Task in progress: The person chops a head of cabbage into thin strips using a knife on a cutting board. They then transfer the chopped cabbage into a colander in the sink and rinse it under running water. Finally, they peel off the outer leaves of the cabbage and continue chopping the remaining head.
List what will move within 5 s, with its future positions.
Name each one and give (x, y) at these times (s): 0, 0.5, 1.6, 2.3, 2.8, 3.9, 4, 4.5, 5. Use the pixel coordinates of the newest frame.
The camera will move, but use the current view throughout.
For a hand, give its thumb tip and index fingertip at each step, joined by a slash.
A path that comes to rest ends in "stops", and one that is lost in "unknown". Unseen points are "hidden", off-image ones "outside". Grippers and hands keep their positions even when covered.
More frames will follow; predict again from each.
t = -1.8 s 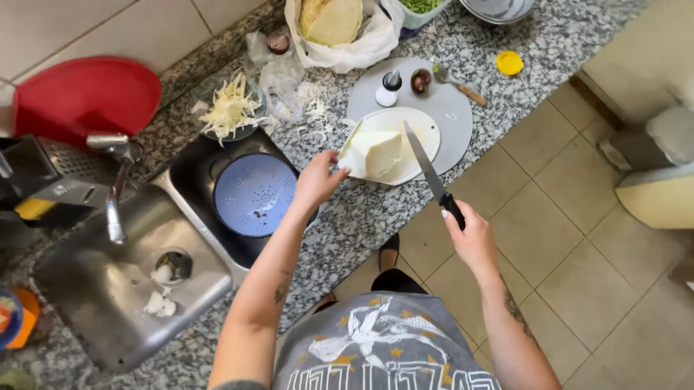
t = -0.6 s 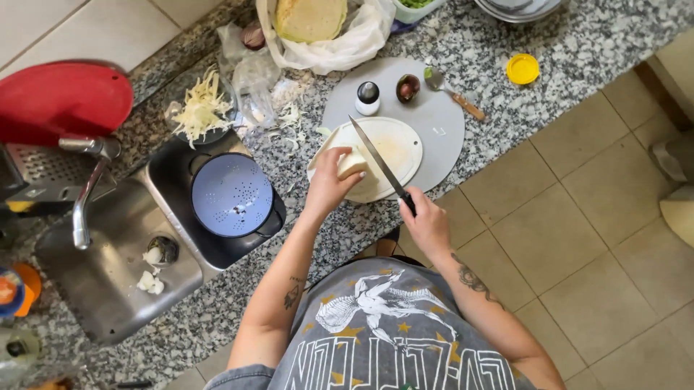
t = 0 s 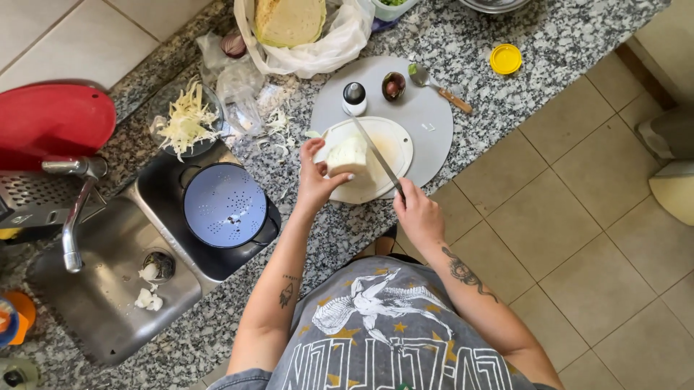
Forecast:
black-handled kitchen knife: (382, 161) (386, 166) (363, 160) (362, 158) (373, 150) (356, 165) (362, 163) (370, 141) (370, 150)
small white cabbage wedge: (347, 158) (349, 168) (348, 164) (346, 164) (358, 182) (366, 182) (366, 182) (372, 183) (372, 169)
left hand: (352, 179)/(317, 142) (366, 179)/(345, 144) (359, 175)/(344, 150) (359, 174)/(341, 151) (362, 171)/(339, 171) (363, 170)/(345, 176) (361, 170)/(345, 177) (387, 175)/(348, 183) (380, 159)/(356, 169)
right hand: (397, 196)/(399, 182) (401, 203)/(403, 192) (381, 194)/(383, 187) (382, 191)/(383, 184) (402, 165)/(402, 159) (399, 167)/(392, 159) (410, 166)/(401, 158) (406, 144)/(408, 138) (406, 141)/(410, 135)

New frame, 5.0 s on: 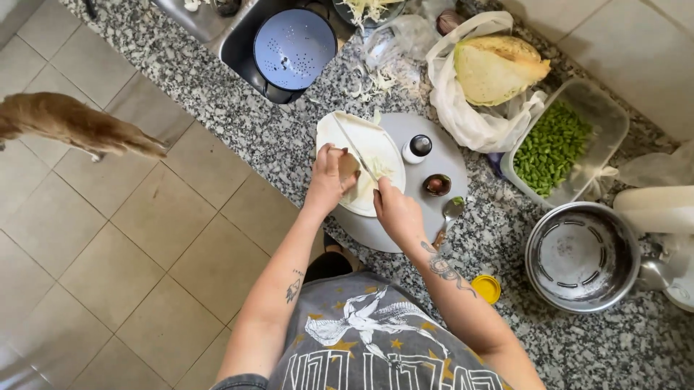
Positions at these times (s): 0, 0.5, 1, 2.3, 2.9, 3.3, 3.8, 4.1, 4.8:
black-handled kitchen knife: (361, 160) (355, 155) (365, 175) (357, 166) (354, 160) (355, 158) (357, 162) (358, 166) (352, 151)
right hand: (376, 193)/(383, 196) (368, 184)/(372, 182) (376, 204)/(381, 204) (365, 194)/(369, 191) (365, 194)/(371, 196) (369, 195)/(374, 196) (364, 192)/(368, 192) (369, 196)/(376, 198) (358, 180)/(365, 181)

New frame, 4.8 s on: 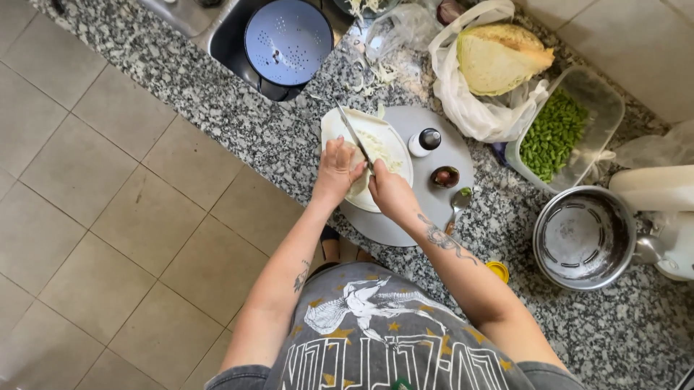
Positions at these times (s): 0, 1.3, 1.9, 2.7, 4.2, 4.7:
black-handled kitchen knife: (362, 148) (369, 167) (371, 170) (389, 201) (362, 163) (361, 160)
white salt shaker with dark cap: (425, 142) (425, 142) (449, 139) stops
left hand: (366, 165)/(352, 153) (358, 168)/(342, 150) (452, 151)/(458, 125) (395, 191)/(387, 181) (355, 173)/(332, 141) (357, 168)/(333, 139)
right hand: (370, 178)/(377, 178) (385, 196)/(389, 199) (391, 205)/(395, 204) (401, 221)/(414, 215) (373, 195)/(377, 199) (372, 196)/(380, 196)

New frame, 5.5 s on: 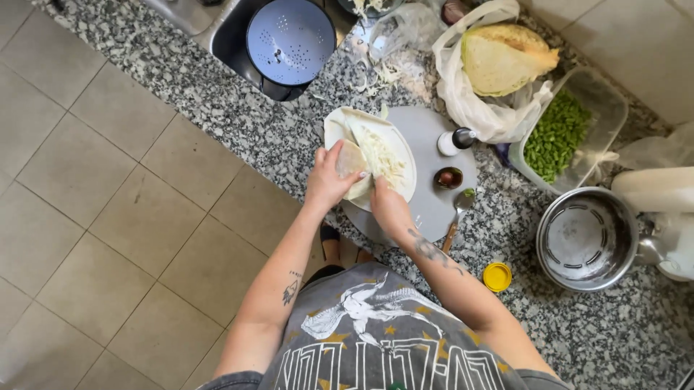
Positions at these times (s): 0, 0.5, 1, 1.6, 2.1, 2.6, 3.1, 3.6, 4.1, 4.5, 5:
black-handled kitchen knife: (368, 165) (376, 169) (368, 163) (360, 153) (374, 178) (378, 166) (368, 163) (360, 155) (367, 170) (369, 171) (376, 180)
right hand: (374, 193)/(377, 188) (385, 199)/(391, 201) (378, 195)/(384, 196) (369, 185)/(375, 180) (380, 197)/(383, 189) (387, 196)/(394, 198) (379, 193)/(383, 194) (366, 182)/(373, 179) (383, 204)/(387, 201) (377, 198)/(381, 193) (389, 211)/(392, 205)

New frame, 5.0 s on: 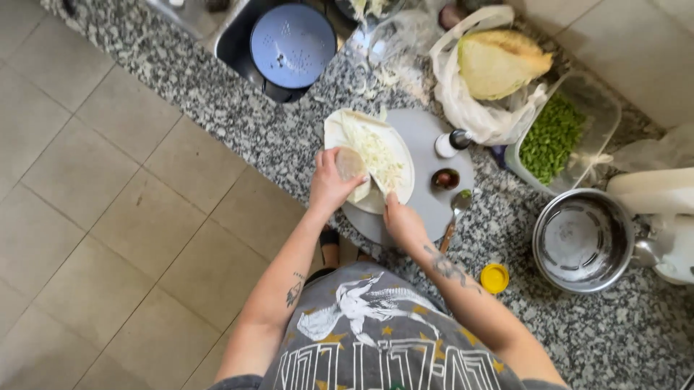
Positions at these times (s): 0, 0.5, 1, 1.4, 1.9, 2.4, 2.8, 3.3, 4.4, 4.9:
black-handled kitchen knife: (374, 179) (368, 160) (376, 163) (376, 176) (374, 175) (369, 172) (371, 169) (364, 162) (365, 170) (374, 185)
left hand: (367, 181)/(338, 151) (366, 182)/(336, 151) (366, 185)/(332, 153) (361, 188)/(330, 159) (364, 183)/(348, 165) (365, 182)/(349, 164) (363, 185)/(347, 167) (363, 184)/(347, 165) (362, 183)/(346, 164) (363, 188)/(346, 170)
right hand: (386, 209)/(390, 203) (379, 190)/(386, 192) (387, 193)/(393, 198) (389, 206)/(394, 211) (384, 205)/(388, 208) (380, 202)/(383, 200) (384, 198)/(389, 198) (376, 191)/(380, 192) (374, 201)/(377, 199) (388, 215)/(390, 211)

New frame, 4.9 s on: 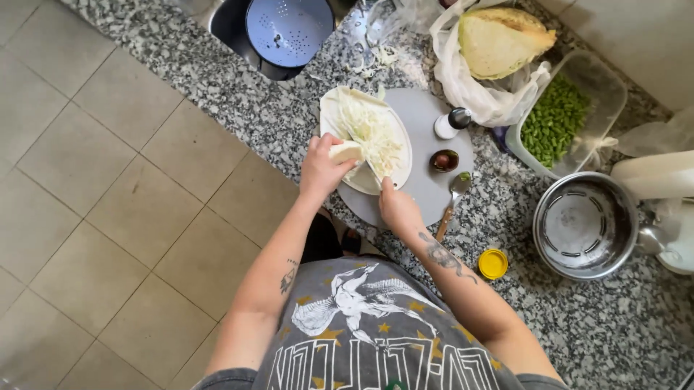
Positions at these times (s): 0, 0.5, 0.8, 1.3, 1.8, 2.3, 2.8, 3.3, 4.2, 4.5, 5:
black-handled kitchen knife: (370, 165) (362, 149) (365, 156) (366, 141) (358, 137) (365, 148) (366, 137) (359, 130) (365, 155) (366, 158) (364, 138)
right hand: (383, 196)/(385, 192) (373, 178)/(376, 177) (379, 187)/(382, 184) (378, 172)/(384, 173) (369, 165)/(372, 163) (374, 182)/(379, 179) (375, 169)/(383, 171) (367, 161)/(374, 160) (376, 184)/(380, 183) (375, 186)/(378, 183) (373, 169)/(381, 172)

